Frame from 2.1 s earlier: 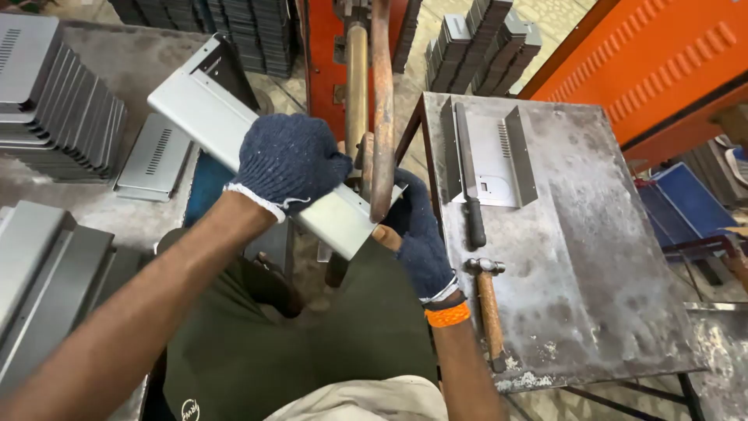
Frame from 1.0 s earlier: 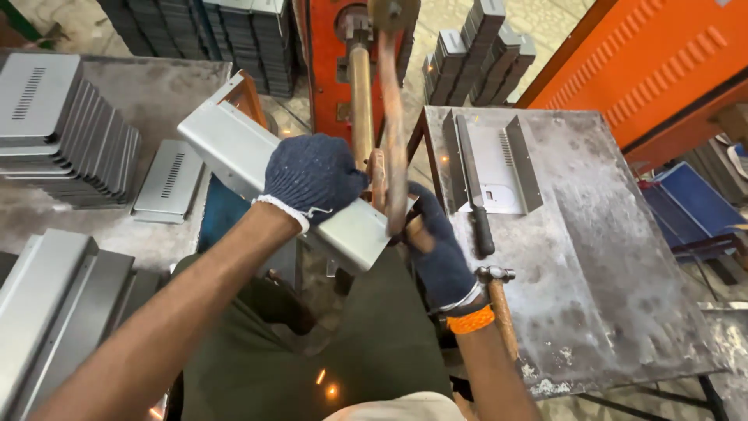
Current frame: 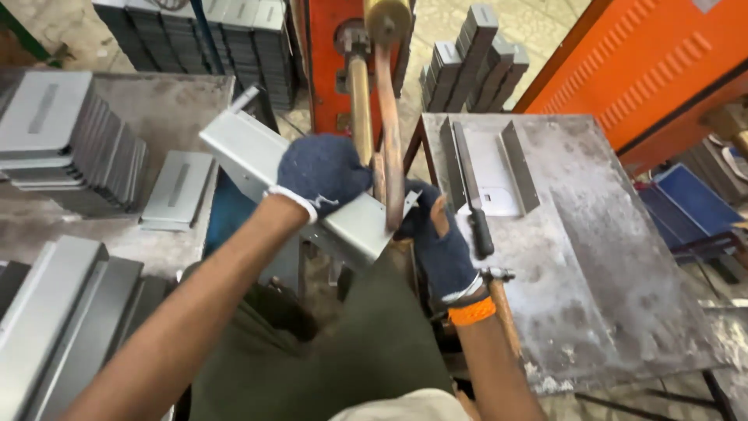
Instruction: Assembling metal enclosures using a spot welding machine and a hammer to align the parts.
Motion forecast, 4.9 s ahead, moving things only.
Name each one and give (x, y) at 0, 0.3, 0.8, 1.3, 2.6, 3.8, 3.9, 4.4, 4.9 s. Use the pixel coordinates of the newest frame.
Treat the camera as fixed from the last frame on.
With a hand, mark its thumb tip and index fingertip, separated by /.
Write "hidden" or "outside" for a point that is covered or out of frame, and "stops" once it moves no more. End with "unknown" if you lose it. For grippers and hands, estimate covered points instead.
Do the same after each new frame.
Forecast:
grey metal enclosure: (292, 181) (274, 239) (299, 270) (317, 271) (586, 318) (614, 300) stops
grey metal enclosure body: (49, 306) (49, 306) (49, 306) (49, 306) hidden (49, 299) (40, 292) (131, 154) (217, 142)
ball-peen hammer with wooden handle: (503, 306) (503, 306) (495, 331) (486, 341) hidden (486, 284) stops
vented metal side panel: (179, 188) (179, 188) (179, 188) (179, 188) (179, 188) (179, 188) (179, 188) (180, 179) (182, 173)
left hand: (366, 172)/(349, 173) (341, 205)/(320, 236) (341, 223)/(337, 251) (366, 226)/(355, 250) (646, 366)/(644, 331) (113, 313)/(26, 339) (86, 310)/(9, 315) (132, 166)/(67, 129) (231, 195)/(173, 174)
right hand: (416, 197)/(401, 186) (465, 253)/(493, 243) (496, 278)/(484, 298) (471, 271)/(466, 298) (737, 323)/(681, 349) (237, 317)/(232, 302) (216, 311)/(206, 294) (243, 220)/(250, 187) (275, 220)/(297, 193)

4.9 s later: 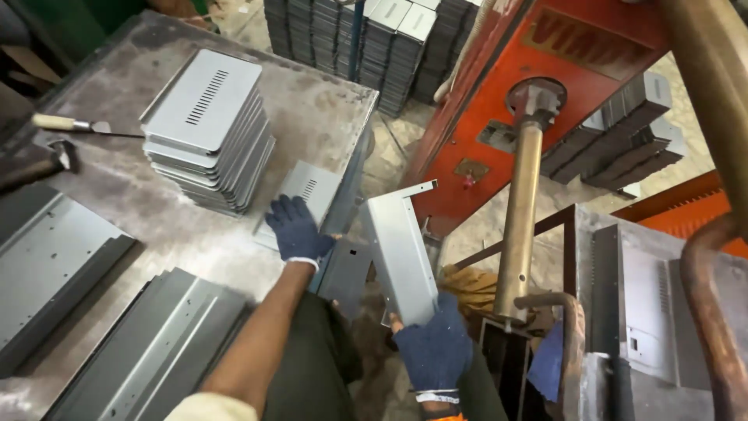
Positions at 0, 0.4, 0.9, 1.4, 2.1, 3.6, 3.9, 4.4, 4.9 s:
grey metal enclosure body: (401, 257) (411, 267) (428, 288) (495, 399) outside outside outside outside outside
vented metal side panel: (302, 201) (306, 172) (287, 175) (230, 290) (391, 378) outside (536, 397) (543, 364) (551, 364)
left hand: (337, 237)/(293, 199) (298, 194)/(289, 190) (260, 184)/(246, 155) (218, 319)/(243, 287) (395, 381)/(440, 393) outside/(512, 398) outside/(531, 362) outside/(528, 322) outside/(537, 325)
right hand: (397, 323)/(431, 300) (404, 329)/(441, 306) (409, 332)/(450, 315) (420, 371)/(489, 354) outside outside outside outside/(643, 420) outside/(644, 416)

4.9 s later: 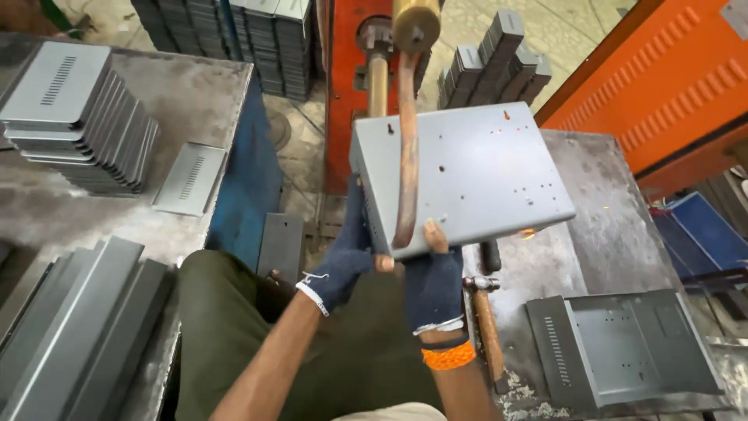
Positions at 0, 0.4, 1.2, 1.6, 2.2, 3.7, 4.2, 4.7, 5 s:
grey metal enclosure body: (462, 178) (449, 189) (453, 183) (452, 180) (445, 164) (374, 163) (371, 154) (405, 235) (408, 246)
vented metal side panel: (366, 199) (382, 254) (430, 272) (429, 274) (442, 255) (351, 251) (348, 239) hidden hidden
left hand: (394, 267)/(352, 176) (337, 208)/(317, 173) (368, 229)/(384, 214) (370, 232)/(383, 221) (412, 248)/(392, 207) (297, 235)/(281, 196) (300, 222)/(273, 184) (364, 214)/(336, 200) (383, 214)/(366, 187)
right hand: (432, 221)/(433, 211) (462, 257)/(452, 245) (476, 266)/(490, 235) (496, 241)/(496, 225) (503, 199)/(499, 194) (424, 211)/(422, 193) (433, 207)/(422, 192) (433, 228)/(463, 201) (415, 197)/(426, 221)

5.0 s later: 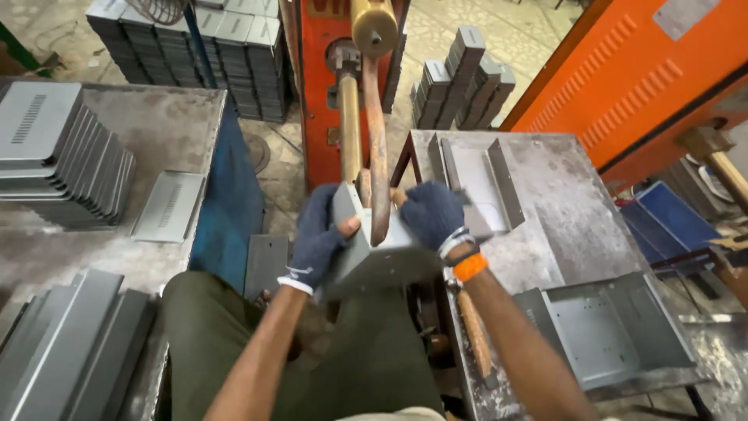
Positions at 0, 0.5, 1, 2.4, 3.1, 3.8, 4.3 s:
grey metal enclosure body: (392, 243) (438, 214) (439, 219) (431, 208) (434, 273) (290, 234) (267, 197)
left hand: (364, 213)/(347, 189) (365, 245)/(346, 192) (366, 250)/(351, 198) (341, 203)/(354, 194) (294, 236)/(344, 220) (356, 222)/(329, 240) (334, 173)/(317, 185)
right hand: (395, 195)/(408, 218) (410, 193)/(424, 202) (409, 196)/(421, 206) (408, 195)/(413, 192) (400, 244)/(416, 259) (415, 247)/(410, 211) (369, 239)/(379, 189)

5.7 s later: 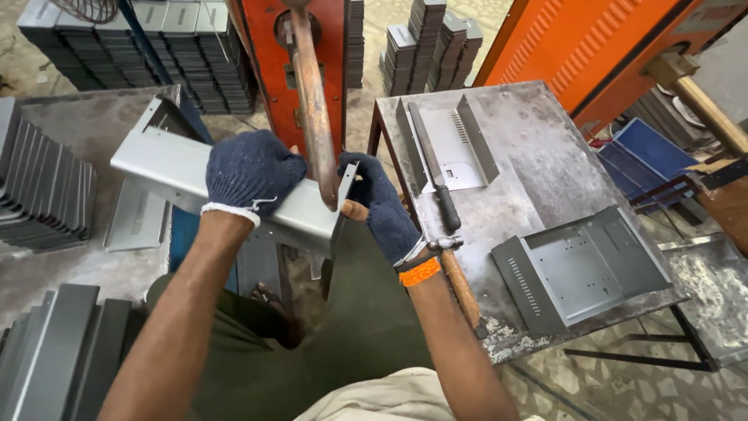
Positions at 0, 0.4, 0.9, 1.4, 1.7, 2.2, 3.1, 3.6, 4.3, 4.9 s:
grey metal enclosure body: (231, 185) (230, 185) (232, 180) (257, 237) (267, 236) (255, 233) (243, 212) (230, 202) (231, 183) (233, 185)
ball-peen hammer with wooden handle: (459, 283) (459, 283) (459, 283) (457, 270) (456, 265) (410, 296) (441, 230) (452, 241) stops
vented metal side panel: hidden hidden hidden (361, 231) (368, 228) (361, 210) hidden hidden hidden hidden
left hand: (293, 153)/(285, 164) (291, 158)/(284, 171) (298, 163)/(288, 173) (292, 189)/(285, 214) (295, 194)/(292, 217) (295, 186)/(274, 205) (294, 174)/(293, 193) (289, 167)/(285, 187) (297, 166)/(289, 177) (305, 179)/(295, 180)
right hand: (337, 199)/(344, 159) (339, 209)/(348, 164) (334, 215)/(345, 171) (399, 203)/(412, 189) (449, 268)/(459, 264) (396, 286)/(396, 268) (437, 233)/(439, 211) (418, 203)/(428, 186) (335, 215)/(342, 162) (341, 222)/(351, 177)

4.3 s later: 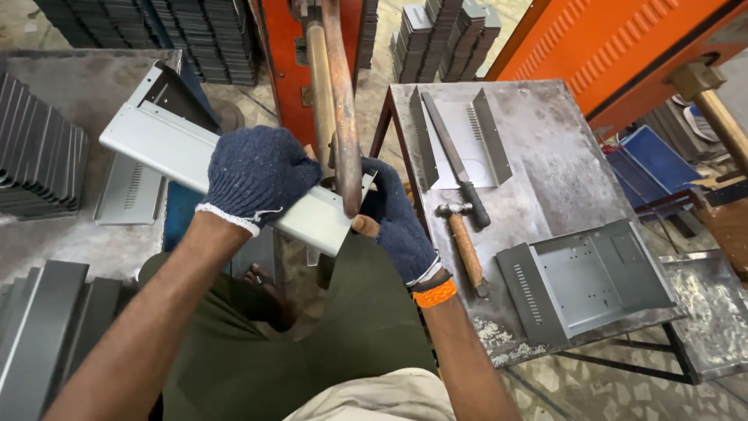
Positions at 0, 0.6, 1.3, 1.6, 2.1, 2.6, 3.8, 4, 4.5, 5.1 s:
grey metal enclosure body: (234, 173) (236, 174) (249, 165) (252, 160) (241, 205) (248, 261) (295, 285) (305, 294) (567, 316) (597, 266)
ball-peen hammer with wooden handle: (465, 246) (465, 246) (465, 246) (465, 246) (465, 246) (454, 267) (451, 223) (456, 224) (471, 231) (497, 242)
left hand: (306, 158)/(295, 169) (313, 172)/(301, 172) (322, 151)/(308, 150) (325, 157)/(312, 155) (310, 185)/(294, 201) (304, 220)/(293, 248) (338, 231)/(338, 263) (355, 251)/(351, 284) (649, 419)/(664, 359) (507, 312)/(511, 283)
right hand: (346, 216)/(355, 158) (349, 221)/(362, 174) (403, 169)/(373, 156) (402, 178)/(367, 167) (396, 178)/(408, 164) (450, 257)/(444, 251) (444, 226)/(449, 207) (447, 232)/(448, 206) (741, 307)/(710, 335) (627, 305)/(628, 322)

